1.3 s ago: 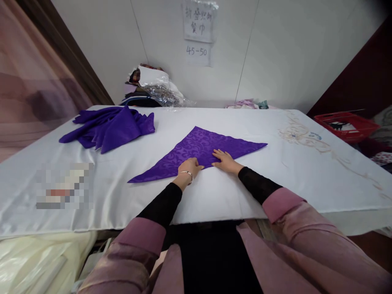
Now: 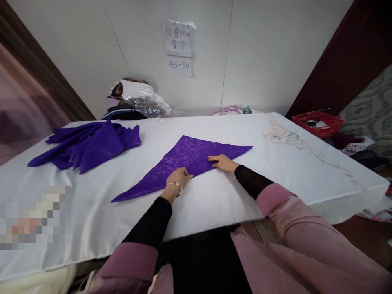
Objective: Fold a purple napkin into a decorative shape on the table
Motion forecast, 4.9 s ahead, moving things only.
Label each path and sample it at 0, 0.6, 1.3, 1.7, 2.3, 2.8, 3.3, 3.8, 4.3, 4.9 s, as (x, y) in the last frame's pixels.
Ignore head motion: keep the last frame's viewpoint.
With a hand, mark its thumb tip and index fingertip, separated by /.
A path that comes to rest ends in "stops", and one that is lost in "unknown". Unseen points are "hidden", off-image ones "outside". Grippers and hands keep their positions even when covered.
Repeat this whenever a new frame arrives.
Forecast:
left hand: (191, 176)/(187, 178) (191, 175)/(187, 177) (191, 175)/(187, 178) (190, 175)/(186, 178) (190, 175)/(186, 179) (190, 175)/(186, 179) (190, 175)/(186, 179) (190, 177)/(187, 179) (188, 179)/(186, 179) (161, 192)/(159, 192)
right hand: (211, 165)/(206, 160) (224, 161)/(219, 154) (236, 157)/(231, 150) (242, 153)/(238, 147) (249, 149)/(244, 144) (251, 145)/(247, 142) (253, 146)/(251, 143) (201, 175)/(196, 165) (192, 191)/(187, 176) (193, 191)/(189, 178)

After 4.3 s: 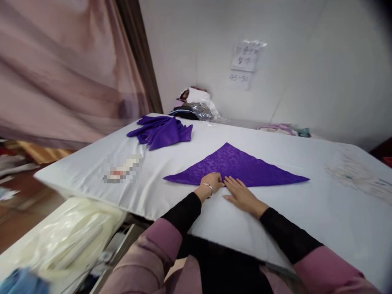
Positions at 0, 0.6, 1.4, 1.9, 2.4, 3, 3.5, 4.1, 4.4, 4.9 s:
left hand: (222, 185)/(221, 184) (196, 186)/(195, 185) (170, 184)/(169, 185) (162, 184)/(162, 184) (161, 175)/(159, 185) (167, 178)/(162, 185) (188, 182)/(186, 174) (185, 189)/(180, 175) (190, 185)/(182, 170) (210, 190)/(206, 175)

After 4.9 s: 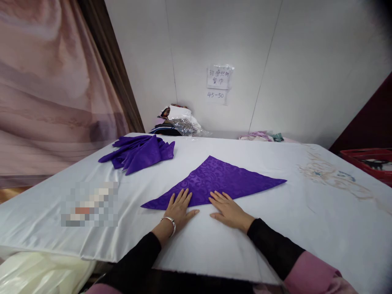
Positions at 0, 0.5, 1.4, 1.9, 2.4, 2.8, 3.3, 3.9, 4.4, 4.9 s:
left hand: (198, 210)/(193, 193) (207, 215)/(203, 195) (209, 214)/(203, 196) (209, 215)/(204, 197) (207, 217)/(205, 197) (208, 217)/(205, 197) (207, 217)/(205, 197) stops

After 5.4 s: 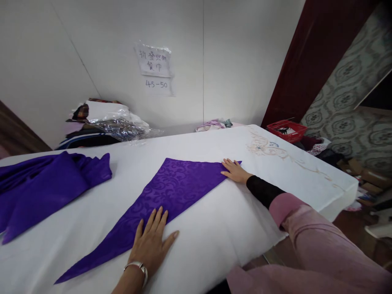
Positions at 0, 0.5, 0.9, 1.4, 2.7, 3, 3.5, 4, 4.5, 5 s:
left hand: (176, 232)/(166, 211) (176, 232)/(168, 212) (177, 231)/(169, 211) (180, 232)/(170, 212) (106, 270)/(102, 254) (87, 273)/(83, 271) (126, 251)/(123, 257) (70, 290)/outside outside (146, 254)/(133, 235)
right hand: (221, 173)/(221, 163) (225, 171)/(225, 163) (206, 184)/(205, 171) unknown

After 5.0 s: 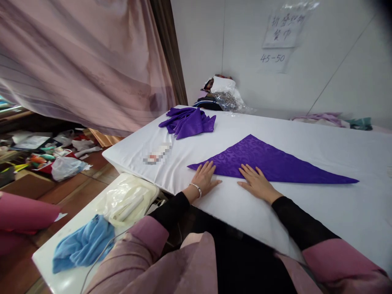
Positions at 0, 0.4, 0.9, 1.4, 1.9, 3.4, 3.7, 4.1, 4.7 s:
purple patterned napkin folded into a triangle: (254, 160) (254, 160) (254, 160) (254, 160) (254, 160) (247, 155) stops
left hand: (219, 179)/(216, 165) (193, 175)/(187, 164) (239, 191)/(235, 173) (238, 191)/(234, 173) (235, 187)/(231, 170) stops

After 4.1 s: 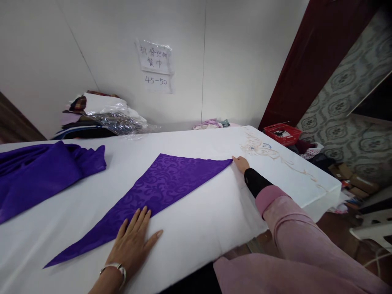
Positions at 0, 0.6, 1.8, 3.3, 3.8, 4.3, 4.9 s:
purple patterned napkin folded into a triangle: (164, 181) (164, 182) (176, 198) (184, 202) stops
left hand: (160, 232)/(151, 211) (158, 232)/(150, 211) (152, 244)/(154, 243) (62, 290)/(65, 293) (165, 264)/(159, 235) (159, 276)/(141, 248) (103, 292)/(86, 274)
right hand: (233, 157)/(234, 163) (231, 159)/(231, 161) (249, 172)/(249, 175) (171, 260)/(159, 243) (171, 263)/(159, 244) unknown

